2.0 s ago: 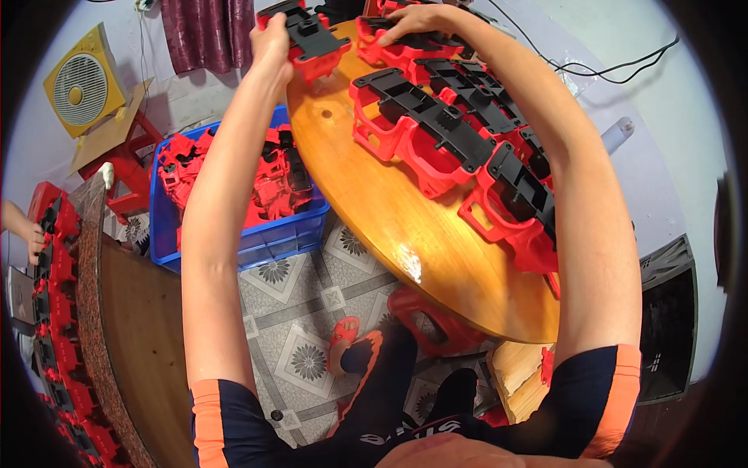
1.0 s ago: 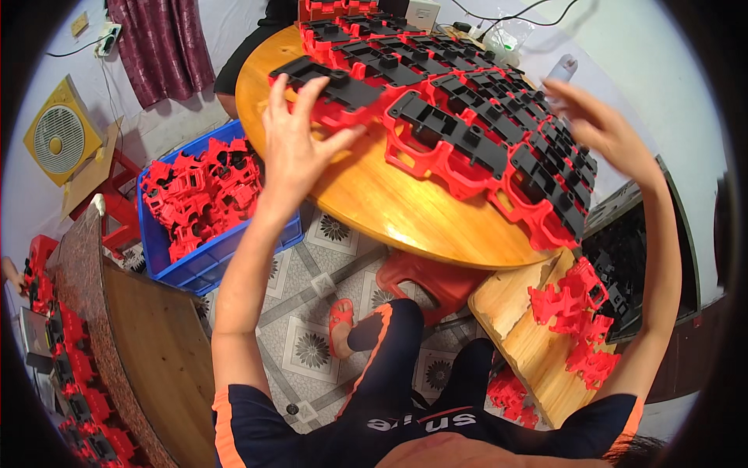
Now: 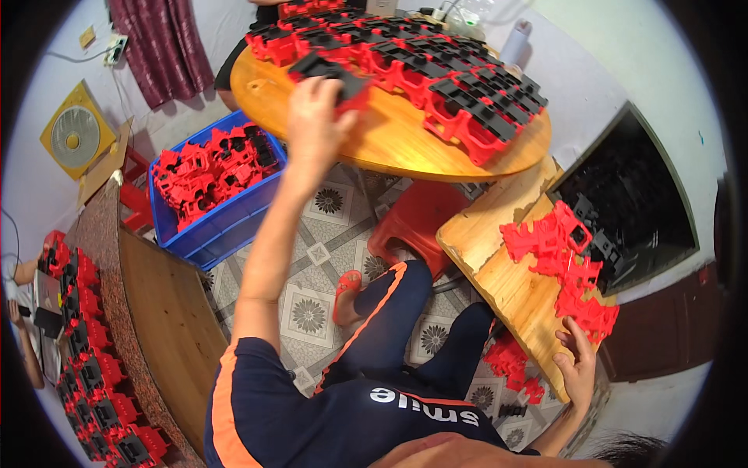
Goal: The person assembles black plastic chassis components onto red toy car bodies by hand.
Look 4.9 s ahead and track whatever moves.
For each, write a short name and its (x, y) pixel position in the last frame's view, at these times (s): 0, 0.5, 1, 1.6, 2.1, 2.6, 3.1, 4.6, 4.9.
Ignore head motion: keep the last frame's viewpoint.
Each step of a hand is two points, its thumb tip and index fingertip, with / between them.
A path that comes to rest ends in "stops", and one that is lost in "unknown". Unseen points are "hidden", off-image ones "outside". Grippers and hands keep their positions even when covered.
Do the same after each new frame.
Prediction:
assembled red and black toy car: (331, 84) (302, 81) (239, 74) (275, 60) stops
assembled red and black toy car: (467, 118) (467, 118) (467, 118) (467, 118) (410, 116) (349, 73) stops
red toy car body: hidden hidden hidden (526, 243) (526, 243) (505, 232) (461, 262) (495, 272) (497, 280)
black plastic chassis: hidden hidden hidden hidden hidden hidden hidden (525, 272) (516, 287)
left hand: (348, 112)/(337, 86) (314, 104)/(304, 81) (256, 87)/(240, 71) (363, 77)/(321, 43) (431, 149)/(429, 117) (465, 145)/(449, 116) (482, 233)/(499, 242) (518, 280)/(498, 223) (517, 267)/(505, 231)
right hand: (550, 356)/(568, 320) (528, 366)/(541, 333) (303, 71)/(277, 49) (535, 138)/(537, 112) (563, 327)/(574, 312) (517, 256)/(538, 241) (570, 230)/(567, 214) (518, 297)/(535, 294) (536, 261)/(538, 248)

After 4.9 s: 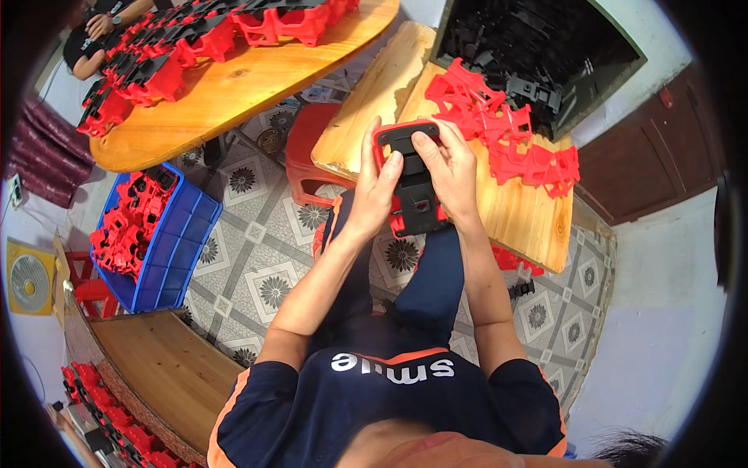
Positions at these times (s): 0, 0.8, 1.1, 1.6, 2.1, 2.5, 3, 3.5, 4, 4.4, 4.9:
red toy car body: (403, 178) (151, 109) (132, 112) (147, 95) (147, 95) (147, 95) hidden hidden hidden hidden hidden
black plastic chassis: (415, 178) (135, 98) (116, 99) (135, 86) (135, 86) (135, 86) hidden hidden hidden hidden hidden
red toy car body: hidden hidden (463, 116) (452, 108) (409, 129) (357, 158) (344, 177) (353, 191) (355, 195) (362, 196) (260, 63)
black plastic chassis: hidden hidden hidden hidden (491, 48) (482, 66) (427, 158) (378, 185) (372, 190) (374, 203) (255, 44)
left hand: (398, 156)/(376, 124) (114, 102)/(114, 103) (95, 112)/(83, 155) (405, 107)/(390, 99) (367, 121)/(401, 114) (317, 153)/(342, 146) (307, 172)/(327, 158) (329, 172)/(347, 160) (338, 176)/(348, 155) (365, 196)/(327, 155) (234, 40)/(223, 45)
right hand: (418, 140)/(422, 124) (385, 200)/(384, 164) (391, 197)/(394, 172) (459, 87)/(466, 80) (488, 33)/(508, 37) (485, 77)/(488, 72) (426, 168)/(438, 150) (395, 217)/(387, 194) (380, 225)/(380, 202) (376, 174)/(383, 133) (381, 164)/(378, 137)

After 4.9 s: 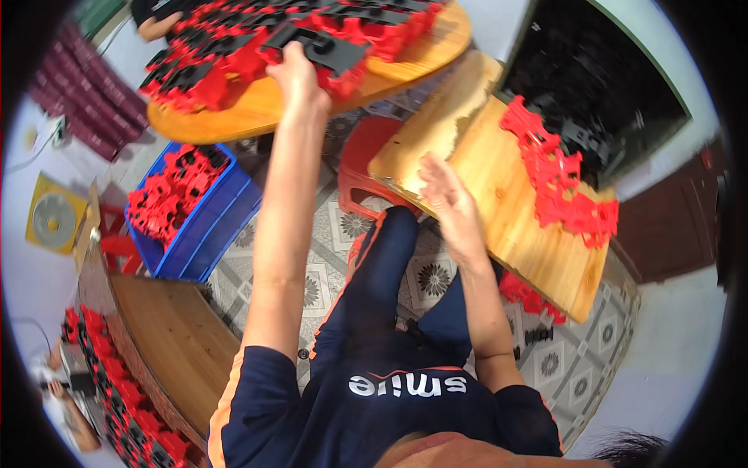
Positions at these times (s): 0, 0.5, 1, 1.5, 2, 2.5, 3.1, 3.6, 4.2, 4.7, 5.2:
red toy car body: (527, 125) (527, 125) (467, 105) (464, 168) (449, 173) (444, 187) (277, 115) (284, 80) (304, 65) stops
black plastic chassis: hidden (586, 138) (586, 138) (584, 140) (481, 170) (458, 188) (281, 108) (277, 63) (289, 50) stops
red toy car body: hidden hidden (555, 198) (555, 198) (555, 198) (555, 198) (555, 198) (555, 198) (555, 198) (480, 184) (451, 175)
left hand: (299, 41)/(286, 44) (332, 18)/(264, 45) (415, 107)/(426, 123) (444, 156)/(460, 158) (433, 154)/(433, 140) (455, 185)/(425, 143) (267, 105)/(234, 104) (241, 60)/(223, 95) (360, 129)/(298, 111) (475, 179)/(491, 184) (427, 164)/(449, 168)
right hand: (429, 183)/(428, 156) (558, 172)/(582, 169) (478, 133)/(486, 92) (578, 135)/(589, 135) (489, 203)/(490, 182) (474, 206)/(473, 180) (347, 66)/(388, 17) (345, 66)/(384, 24) (486, 130)/(527, 115) (546, 197)/(548, 180) (583, 164)/(591, 162)

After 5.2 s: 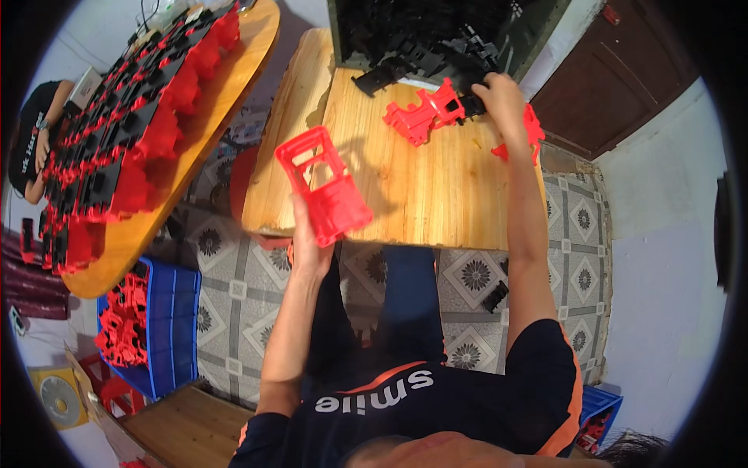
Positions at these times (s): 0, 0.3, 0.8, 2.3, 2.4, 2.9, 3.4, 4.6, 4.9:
red toy car body: (324, 187) (341, 194) (331, 209) (108, 396) (97, 399) (120, 454) hidden hidden hidden
black plastic chassis: (477, 73) (357, 192) (314, 237) (104, 410) (95, 400) (115, 453) hidden hidden hidden
red toy car body: (424, 112) (424, 112) (424, 112) (424, 112) (424, 112) (424, 112) (424, 112) (425, 110) (408, 162)
left hand: (289, 195)/(321, 178) (328, 199)/(308, 170) (325, 213)/(304, 177) (128, 359)/(114, 357) (109, 361)/(103, 369) (107, 441)/(129, 455) (99, 393)/(98, 393) (426, 144)/(416, 123) (385, 191)/(351, 154)
right hand: (478, 89)/(486, 83) (383, 204)/(396, 186) (349, 234)/(364, 212) (166, 350)/(146, 318) (191, 339)/(174, 319) (322, 281)/(319, 271) (342, 251)/(339, 236) (436, 98)/(452, 86) (425, 131)/(424, 114)

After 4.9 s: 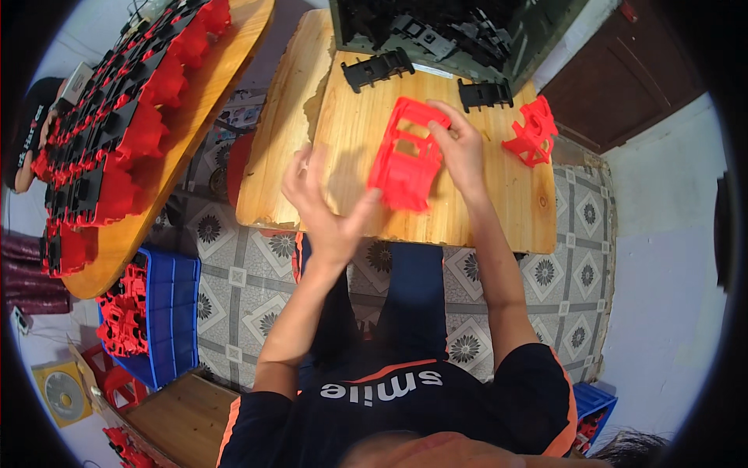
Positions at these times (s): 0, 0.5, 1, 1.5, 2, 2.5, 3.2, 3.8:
red toy car body: (409, 154) (327, 252) (317, 265) (313, 242) (300, 263) (319, 257) (218, 280) (139, 363)
black plastic chassis: (378, 70) (371, 65) (406, 143) (386, 167) (328, 243) (331, 246) (258, 259) (141, 346)
left hand: (383, 189)/(346, 149) (301, 249)/(308, 215) (292, 266)/(288, 229) (293, 245)/(271, 209) (300, 256)/(275, 206) (319, 256)/(283, 205) (251, 319)/(164, 288) (142, 371)/(128, 371)
right hand: (428, 122)/(427, 104) (387, 77)/(391, 53) (435, 127)/(430, 114) (397, 200)/(393, 179) (352, 280)/(330, 269) (341, 261)/(335, 231) (306, 286)/(286, 242) (185, 374)/(140, 326)

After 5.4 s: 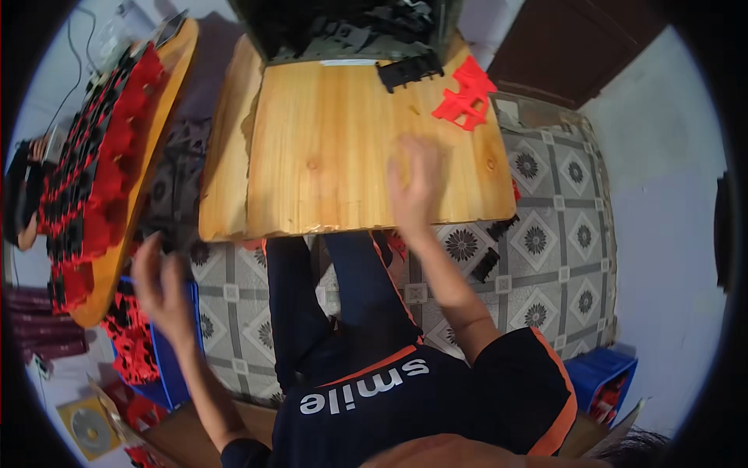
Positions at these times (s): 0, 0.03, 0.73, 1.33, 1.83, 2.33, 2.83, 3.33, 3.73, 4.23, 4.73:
red toy car body: (465, 94) (465, 94) (355, 163) (313, 161) (308, 163) (300, 187) (306, 196) (316, 226) (309, 209) (290, 221) (288, 224)
black plastic chassis: (409, 71) (409, 71) (409, 71) (411, 119) (408, 115) (305, 161) (309, 145) (272, 189) (290, 178) (283, 231) (282, 229)
left hand: (162, 276)/(143, 256) (203, 235)/(189, 211) (351, 149)/(322, 133) (333, 177)/(273, 120) (301, 183)/(284, 161) (254, 205)/(251, 177) (195, 269)/(239, 204) (224, 233)/(253, 202) (258, 228)/(248, 203) (239, 237)/(229, 208) (240, 241)/(229, 209)
right hand: (387, 169)/(400, 152) (419, 142)/(439, 122) (415, 77)/(423, 63) (431, 132)/(443, 127) (397, 126)/(406, 114) (310, 200)/(304, 179) (318, 160)/(305, 150) (281, 215)/(275, 198) (299, 203)/(295, 184) (296, 259)/(277, 244) (290, 264)/(274, 249)

